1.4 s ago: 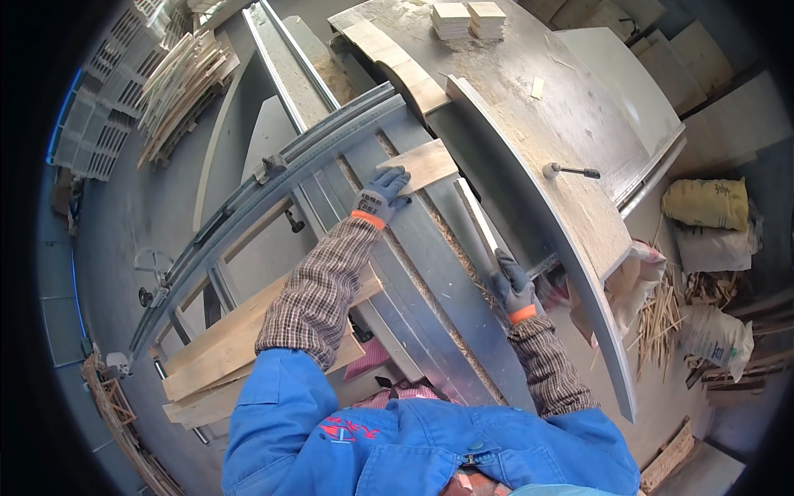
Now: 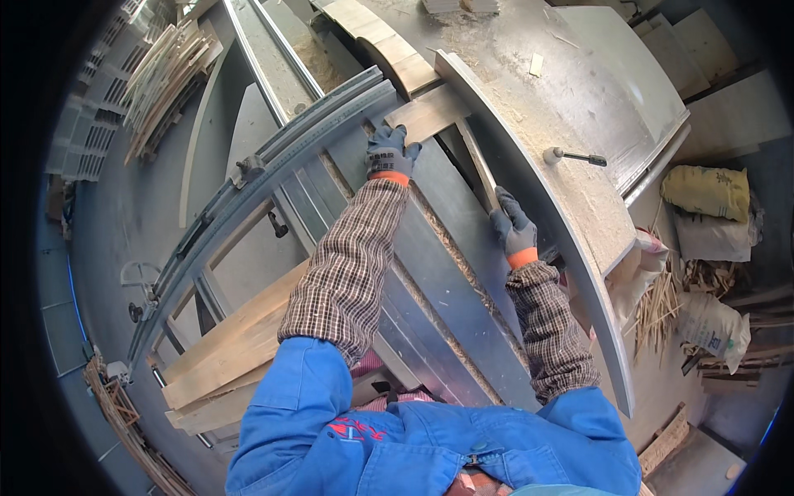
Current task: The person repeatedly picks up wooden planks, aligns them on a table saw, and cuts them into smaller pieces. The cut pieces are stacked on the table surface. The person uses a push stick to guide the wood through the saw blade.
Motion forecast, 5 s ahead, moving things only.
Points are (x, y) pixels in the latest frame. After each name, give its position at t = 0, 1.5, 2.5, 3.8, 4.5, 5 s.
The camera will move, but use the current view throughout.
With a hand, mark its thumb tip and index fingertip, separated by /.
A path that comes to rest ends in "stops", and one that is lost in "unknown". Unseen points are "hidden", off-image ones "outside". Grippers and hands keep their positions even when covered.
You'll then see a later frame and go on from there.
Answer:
wooden push stick: (479, 165) (502, 278) (492, 334) (523, 313) (507, 339) (529, 265)
short wooden plank: (424, 115) (388, 148) (374, 144) hidden hidden hidden
metal sliding saw table: (428, 267) (416, 252) (429, 249) stops
left hand: (415, 148)/(398, 129) (364, 170)/(336, 148) (394, 173)/(360, 141) (320, 366)/(297, 361) (311, 387)/(283, 382) unknown
right hand: (493, 214)/(499, 192) (504, 342)/(515, 321) (509, 386)/(524, 368) (542, 377)/(559, 359) (521, 395)/(531, 383) (536, 337)/(548, 323)

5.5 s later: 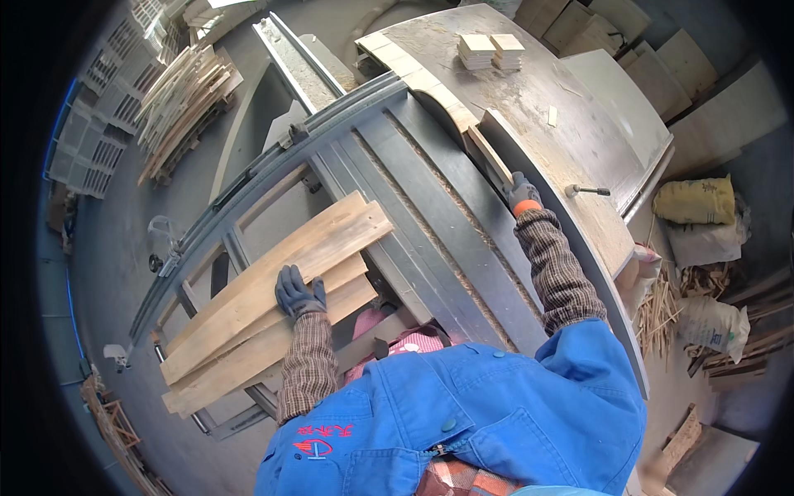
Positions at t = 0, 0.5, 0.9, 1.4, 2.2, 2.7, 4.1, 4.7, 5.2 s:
wooden push stick: (490, 157) (516, 233) (486, 286) (474, 279) stops
bunch of small square wood pieces: (388, 52) (388, 52) (388, 52) (388, 52) (414, 71) (446, 83) (540, 92) (574, 120) (574, 120)
bunch of small square wood pieces: (444, 99) (444, 99) (444, 99) (444, 99) (444, 99) (444, 99) (444, 99) (444, 99) (519, 141)
left hand: (316, 281)/(292, 267) (312, 284)/(287, 271) (314, 262)/(287, 249) (306, 263)/(281, 251) (306, 247)/(284, 236) (310, 238)/(289, 229) (315, 241)/(299, 221) stops
right hand: (504, 186)/(513, 178) (515, 276)/(522, 268) (490, 309)/(496, 308) (473, 306)/(481, 299) (406, 70)/(406, 59) (426, 82)/(445, 59) (520, 92)/(545, 69) (567, 122)/(575, 104) (554, 195)/(550, 180)

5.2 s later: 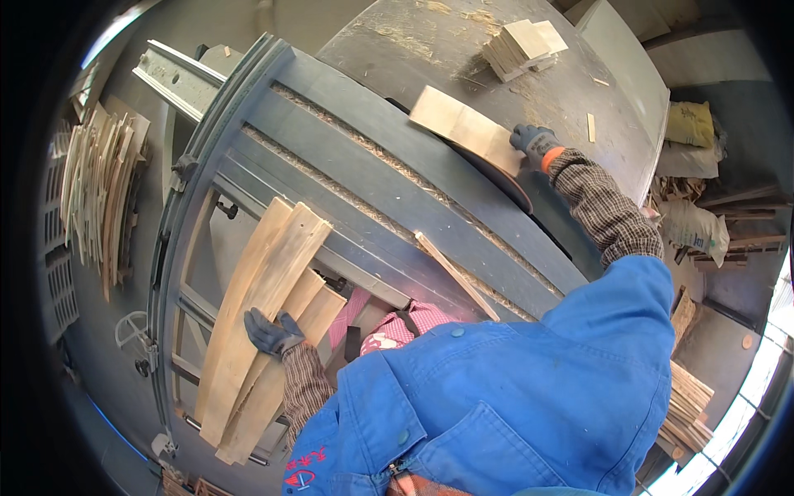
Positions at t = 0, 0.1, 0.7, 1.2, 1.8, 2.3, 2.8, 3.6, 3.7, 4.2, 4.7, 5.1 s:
wooden push stick: (457, 275) (457, 275) (457, 275) (457, 275) (457, 275) (457, 275) (457, 275) (459, 283) (463, 280) (443, 258) (447, 264) (442, 257)
bunch of small square wood pieces: (471, 129) (450, 115) (409, 83) (353, 69) outside (552, 24) (550, 45) stops
metal sliding saw table: (360, 192) (360, 192) (360, 192) (360, 192) (360, 192) (360, 192) (360, 192) (360, 192) (389, 260) (378, 228) stops
left hand: (276, 313)/(252, 309) (276, 315)/(251, 311) (272, 321)/(247, 319) (274, 321)/(249, 319) (272, 314)/(247, 307) (276, 312)/(251, 304) (278, 323)/(251, 318) (333, 425)/(326, 424) (330, 422)/(324, 422) (318, 401)/(315, 399) stops
right hand: (524, 163)/(515, 143) (507, 146)/(498, 127) (421, 110)/(431, 70) (361, 91)/(375, 56) (529, 5)/outside (547, 37)/(562, 21) (610, 42)/(606, 36) (449, 370)/(450, 363) (453, 368)/(455, 362) (462, 354)/(464, 346) (490, 354)/(499, 337) (492, 345)/(498, 331)

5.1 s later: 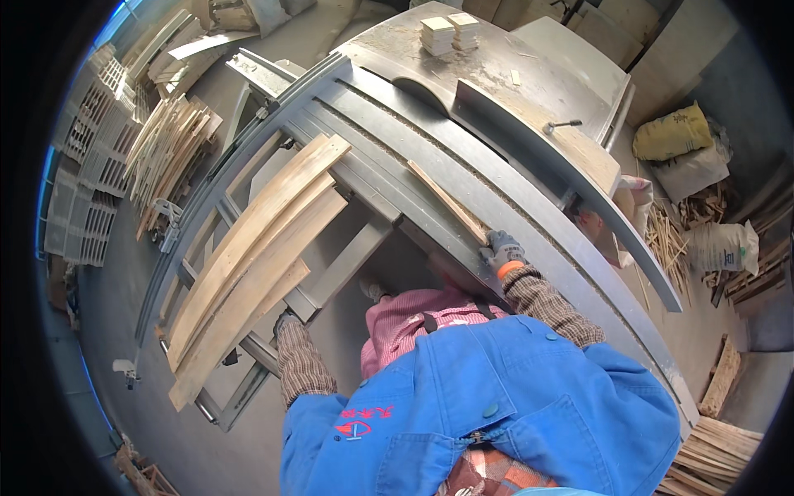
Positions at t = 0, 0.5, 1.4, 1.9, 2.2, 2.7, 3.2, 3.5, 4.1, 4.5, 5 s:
wooden push stick: (448, 202) (463, 195) (466, 206) (475, 231) (475, 228) (472, 226) (472, 222) (473, 222) (472, 226) stops
long wooden plank: (242, 238) (242, 238) (242, 238) (277, 258) (277, 251) (138, 176) (209, 122) (258, 185) (292, 193) (298, 190) (299, 185)
metal sliding saw table: (397, 155) (415, 157) (412, 162) (413, 173) stops
left hand: (294, 312)/(294, 318) (308, 315)/(307, 320) (288, 292)/(289, 297) (296, 240)/(275, 219) (296, 231)/(276, 206) (115, 66)/(117, 74) (113, 166)/(122, 160) (178, 189)/(188, 186) (214, 205)/(225, 204) (226, 208)/(235, 208) (236, 207)/(244, 207)
right hand: (481, 251)/(488, 240) (484, 227)/(497, 220) (473, 233)/(483, 231) (485, 258)/(495, 257) (488, 253)/(498, 249) (489, 248)/(499, 249) (495, 246)/(506, 249) (494, 242)/(504, 246) (489, 241)/(496, 241) (490, 243)/(499, 242) (481, 244)/(488, 242)

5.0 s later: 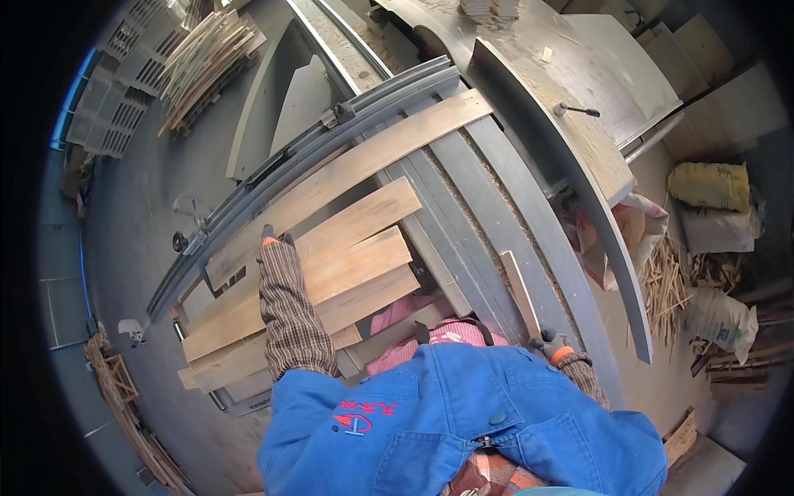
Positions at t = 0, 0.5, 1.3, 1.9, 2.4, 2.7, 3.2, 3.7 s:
wooden push stick: (521, 295) (504, 288) (516, 139) (518, 107) (512, 101) (511, 103) (496, 109) (545, 141)
long wooden plank: (335, 177) (324, 201) (374, 130) (388, 111) (372, 112) (370, 115) (337, 128) (354, 115)
small square wood piece: hidden hidden hidden hidden hidden (481, 47) (456, 47) (466, 27)
metal sliding saw table: (469, 217) (469, 217) (467, 200) (471, 184) (464, 181) (466, 182) (449, 186) (462, 176)
left hand: (260, 233)/(269, 230) (292, 222)/(300, 221) (396, 142)/(387, 107) (419, 119)/(412, 98) (407, 115)/(401, 91) (405, 116)/(398, 93) (390, 116)/(385, 93) (399, 112)/(392, 88)
right hand: (528, 341)/(533, 332) (514, 337)/(516, 342) (535, 178)/(534, 171) (531, 141)/(535, 126) (526, 135)/(530, 121) (527, 134)/(530, 120) (509, 149)/(513, 133) (561, 194)/(560, 173)

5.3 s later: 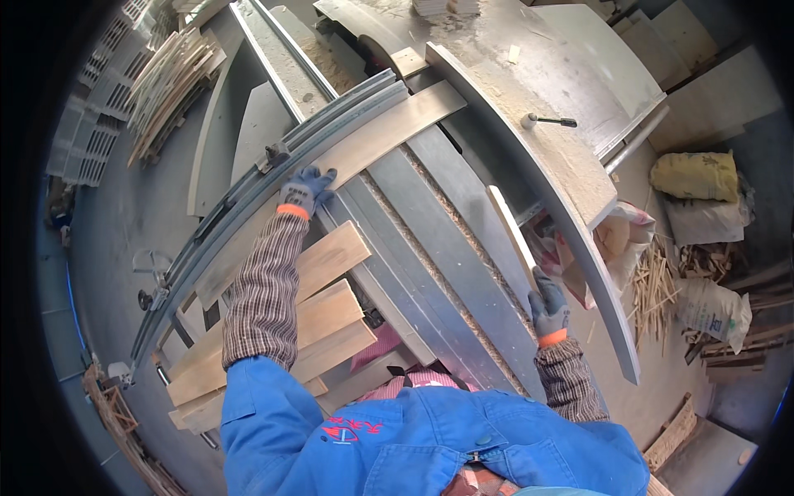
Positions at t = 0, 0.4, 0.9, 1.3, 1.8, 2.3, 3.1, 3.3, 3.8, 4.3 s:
wooden push stick: (512, 236) (507, 213) (478, 157) (476, 150) (466, 147) (486, 201) (485, 207) (484, 206) (488, 200) (482, 187)
long wooden plank: (320, 174) (326, 161) (319, 172) (312, 174) (299, 180) (297, 195) (294, 201) (295, 195) (312, 178) (321, 173)
small square wood piece: hidden hidden hidden hidden (355, 105) (369, 131) stops
left hand: (329, 191)/(330, 171) (353, 171)/(353, 153) (357, 174)/(347, 138) (352, 176)/(341, 143) (346, 175)/(336, 142) (347, 182)/(336, 148) (244, 252)/(253, 254) (248, 251)/(257, 251) (265, 229)/(269, 228) (281, 223)/(285, 225)
right hand: (532, 295)/(537, 272) (525, 272)/(530, 250) (499, 202)/(501, 185) (499, 194)/(500, 174) (486, 189)/(489, 170) (498, 253)/(501, 236) (501, 259)/(506, 239) (500, 257)/(505, 237) (503, 250)/(508, 230) (496, 237)/(500, 220)

